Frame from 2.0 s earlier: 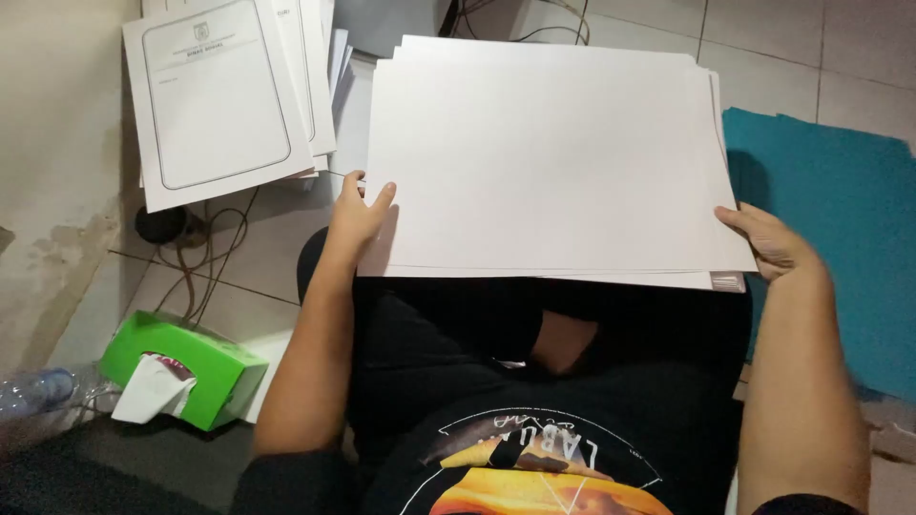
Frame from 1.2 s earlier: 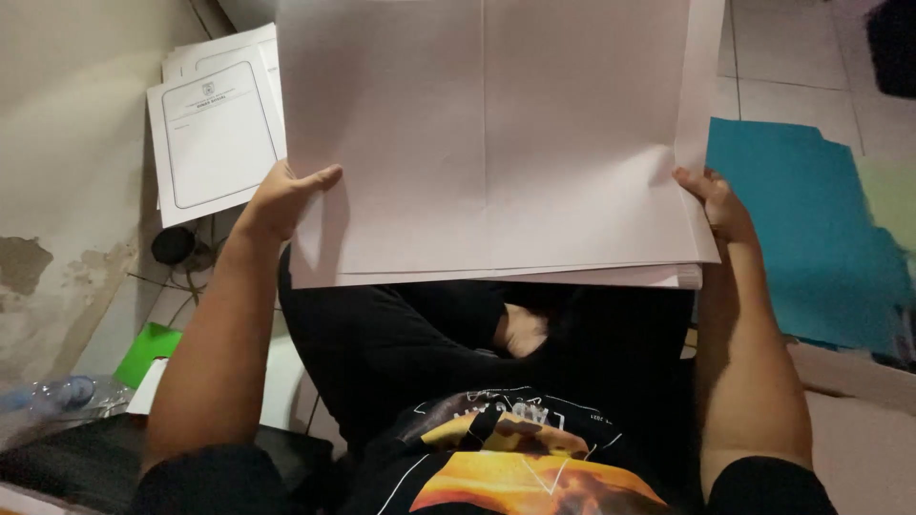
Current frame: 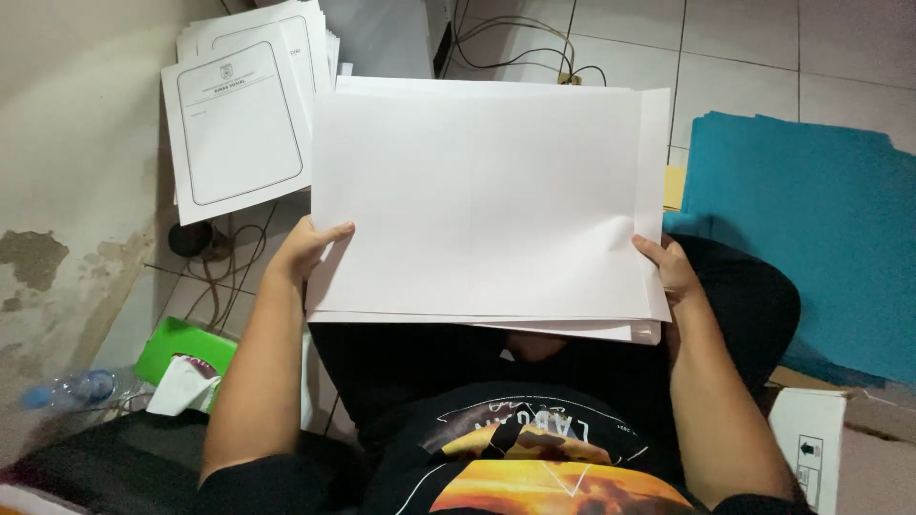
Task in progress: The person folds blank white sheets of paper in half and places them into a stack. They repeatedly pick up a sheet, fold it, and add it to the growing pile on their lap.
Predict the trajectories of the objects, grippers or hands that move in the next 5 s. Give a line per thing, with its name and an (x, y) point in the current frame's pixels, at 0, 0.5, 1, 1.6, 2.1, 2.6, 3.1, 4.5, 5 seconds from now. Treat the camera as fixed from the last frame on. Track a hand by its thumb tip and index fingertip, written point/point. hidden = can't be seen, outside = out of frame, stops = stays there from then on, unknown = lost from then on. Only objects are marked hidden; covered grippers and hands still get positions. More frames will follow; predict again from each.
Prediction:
stack of large white sheets: (487, 209) (489, 212) (492, 212) (519, 201) (518, 192) (505, 202) (499, 197) (518, 212) (518, 212)
white folder sheet with black border: (487, 203) (489, 203) (492, 206) (519, 197) (518, 189) (506, 197) (497, 191) (533, 204) (521, 209)
left hand: (361, 223)/(355, 216) (363, 229)/(353, 219) (364, 223)/(347, 208) (398, 209)/(363, 211) (401, 197)/(378, 191) (373, 218)/(359, 215) (368, 215)/(353, 213) (422, 231)/(392, 182) (481, 255)/(477, 222)
right hand: (623, 233)/(626, 233) (621, 229)/(627, 238) (626, 234)/(627, 246) (643, 227)/(637, 225) (646, 235)/(641, 224) (644, 234)/(643, 226) (632, 222)/(633, 214) (699, 231)/(702, 207) (700, 241)/(706, 201)

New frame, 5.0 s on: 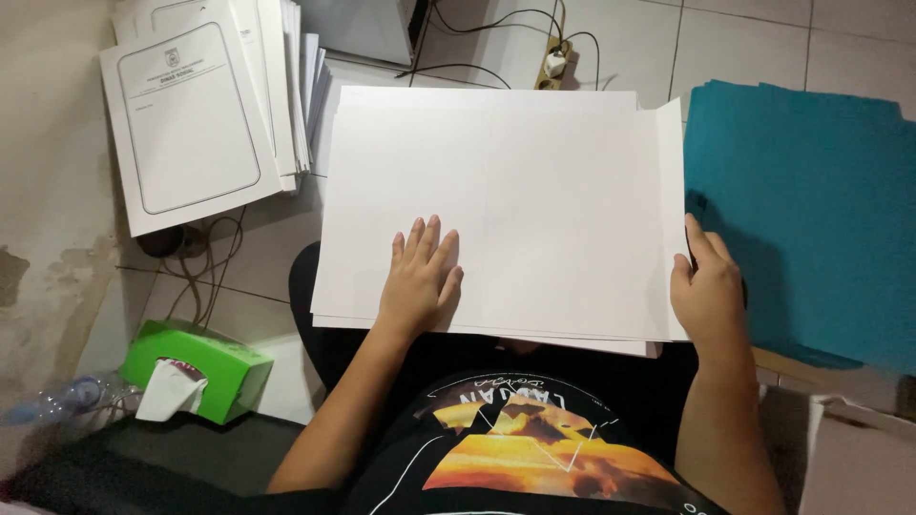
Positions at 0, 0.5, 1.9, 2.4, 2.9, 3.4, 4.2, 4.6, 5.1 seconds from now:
white folder sheet with black border: (498, 222) (489, 226) (451, 214) (448, 214) (449, 216) (448, 212) (447, 209) (451, 206) (497, 204)
left hand: (458, 269)/(453, 234) (451, 273)/(448, 238) (591, 217)/(592, 170) (587, 209)/(587, 165) (585, 215)/(585, 171) (573, 219)/(611, 206) (579, 197)/(585, 177) (599, 249)/(582, 255) (620, 218)/(606, 223)
right hand: (684, 257)/(692, 215) (645, 270)/(661, 238) (595, 200)/(599, 163) (603, 226)/(600, 189) (595, 291)/(622, 263) (618, 269)/(636, 248) (613, 276)/(628, 250) (638, 276)/(638, 259) (681, 256)/(692, 248)

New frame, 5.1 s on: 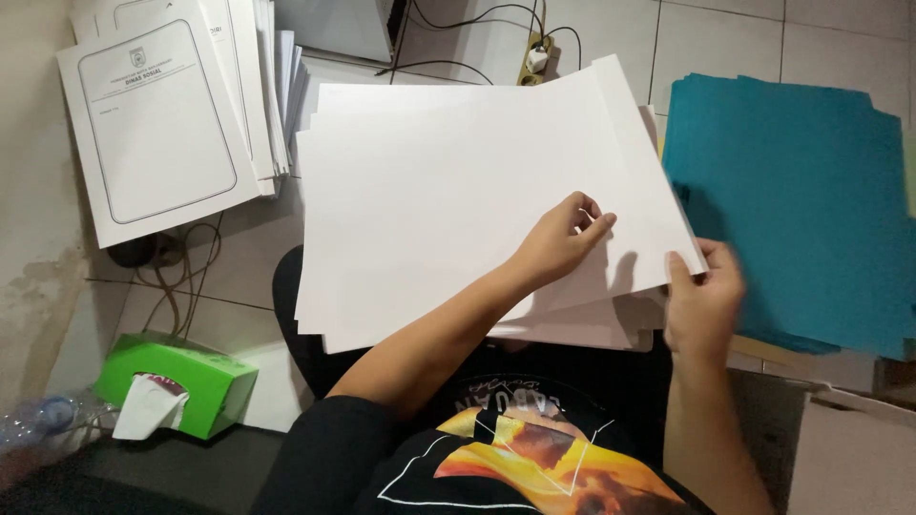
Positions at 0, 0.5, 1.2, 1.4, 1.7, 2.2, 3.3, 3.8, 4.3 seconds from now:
white folder sheet with black border: (487, 207) (478, 221) (452, 211) (457, 213) (465, 209) (458, 214) (467, 202) (463, 219) (448, 225)
left hand: (612, 220)/(598, 224) (462, 213)/(471, 226) (465, 187)/(436, 155) (472, 178)/(448, 143) (466, 176)/(439, 141) (446, 207)/(419, 172) (432, 151)/(390, 117) (495, 241)/(482, 192) (526, 366)/(514, 252)
right hand: (673, 255)/(684, 246) (479, 398)/(486, 352) (516, 286)/(545, 242) (503, 216)/(532, 175) (491, 134)/(509, 100) (513, 223)/(535, 184) (532, 249)/(538, 202) (550, 291)/(562, 254) (546, 205)/(534, 203)

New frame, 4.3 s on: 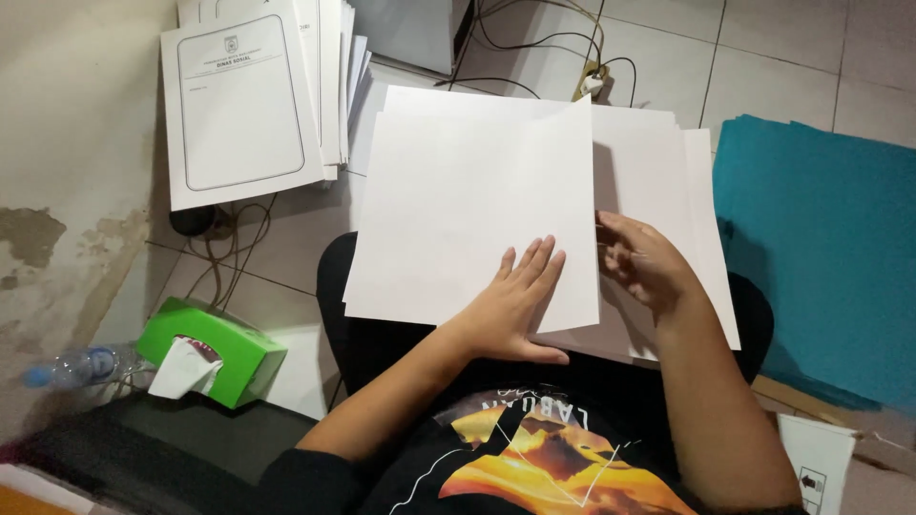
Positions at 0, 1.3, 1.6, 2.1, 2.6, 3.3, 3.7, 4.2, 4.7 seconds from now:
white folder sheet with black border: (512, 217) (228, 123) (235, 111) (245, 70) (254, 73) stops
white folder sheet with black border: hidden (527, 228) (527, 228) (527, 228) (527, 228) (517, 221) (459, 200) (458, 207) (456, 210)
left hand: (567, 366)/(565, 255) (255, 182)/(242, 201) (263, 199)/(238, 211) (256, 156)/(243, 161) (549, 271)/(553, 253) (563, 283)/(570, 268) (613, 235)/(624, 202) (603, 222)/(606, 180) (603, 220)/(603, 176)
right hand: (601, 215)/(587, 213) (479, 253)/(477, 250) (482, 257)/(480, 252) (482, 263)/(480, 257) (635, 264)/(651, 251) (695, 296)/(701, 270) (594, 288)/(601, 274) (634, 180)/(618, 149) (612, 308)/(615, 273)

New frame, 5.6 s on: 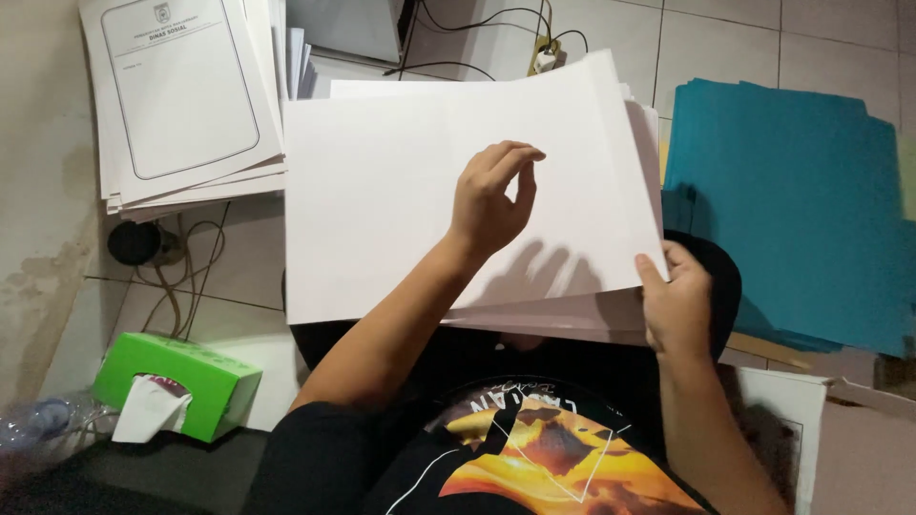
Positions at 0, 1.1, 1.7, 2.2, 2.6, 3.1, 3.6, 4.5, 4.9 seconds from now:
white folder sheet with black border: (469, 197) (464, 189) (469, 197) (463, 200) (468, 195) (458, 197) (455, 191) (462, 121) (395, 117)
left hand: (525, 165)/(544, 161) (418, 204)/(384, 160) (477, 140)/(458, 99) (494, 167)/(492, 131) (418, 113)/(400, 88) (484, 248)/(486, 211) (555, 319)/(567, 273) (358, 254)/(345, 207) (370, 253)/(368, 251)
right hand: (636, 255)/(635, 243) (532, 291)/(544, 253) (529, 295)/(538, 250) (514, 114)/(526, 87) (531, 239)/(536, 199) (514, 170)/(530, 133) (530, 192)/(539, 154) (537, 169)/(514, 177) (483, 197)/(470, 195)

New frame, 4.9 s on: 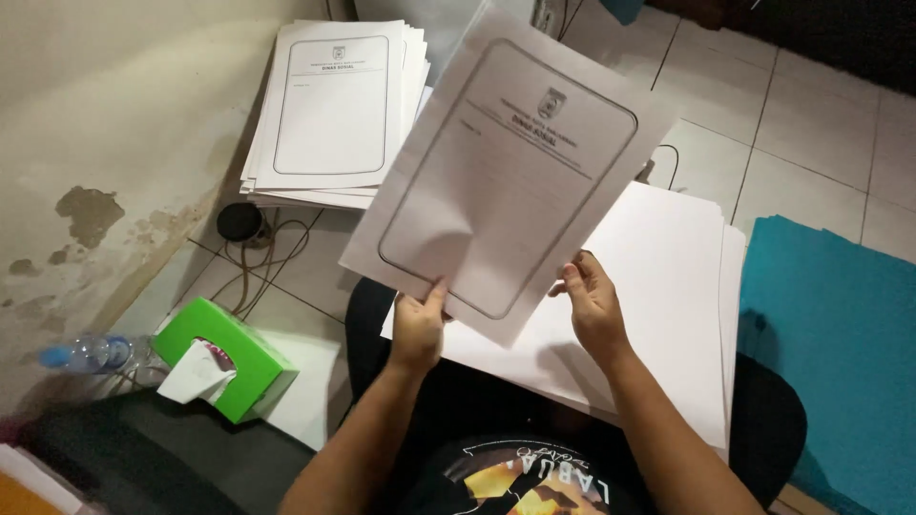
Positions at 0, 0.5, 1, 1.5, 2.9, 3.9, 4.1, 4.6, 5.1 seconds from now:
white folder sheet with black border: (508, 179) (329, 105) stops
glossy folder sheet with yellow crest: (575, 293) (575, 293) (575, 293) (583, 277) (517, 274) (521, 279) (523, 279) (592, 232) (401, 102)
left hand: (447, 289)/(444, 287) (307, 166)/(281, 181) (583, 345)/(594, 326) (608, 405)/(621, 360) (547, 308)/(549, 273) (578, 387)/(574, 324) (546, 393)/(572, 357) (501, 322)/(510, 318) (360, 199)/(364, 221)
right hand: (572, 268)/(558, 263) (534, 291)/(532, 289) (594, 304)/(598, 293) (702, 385)/(735, 368) (557, 343)/(580, 310) (570, 344)/(594, 306) (622, 336)/(622, 302) (594, 338)/(592, 347) (557, 311)/(557, 303)

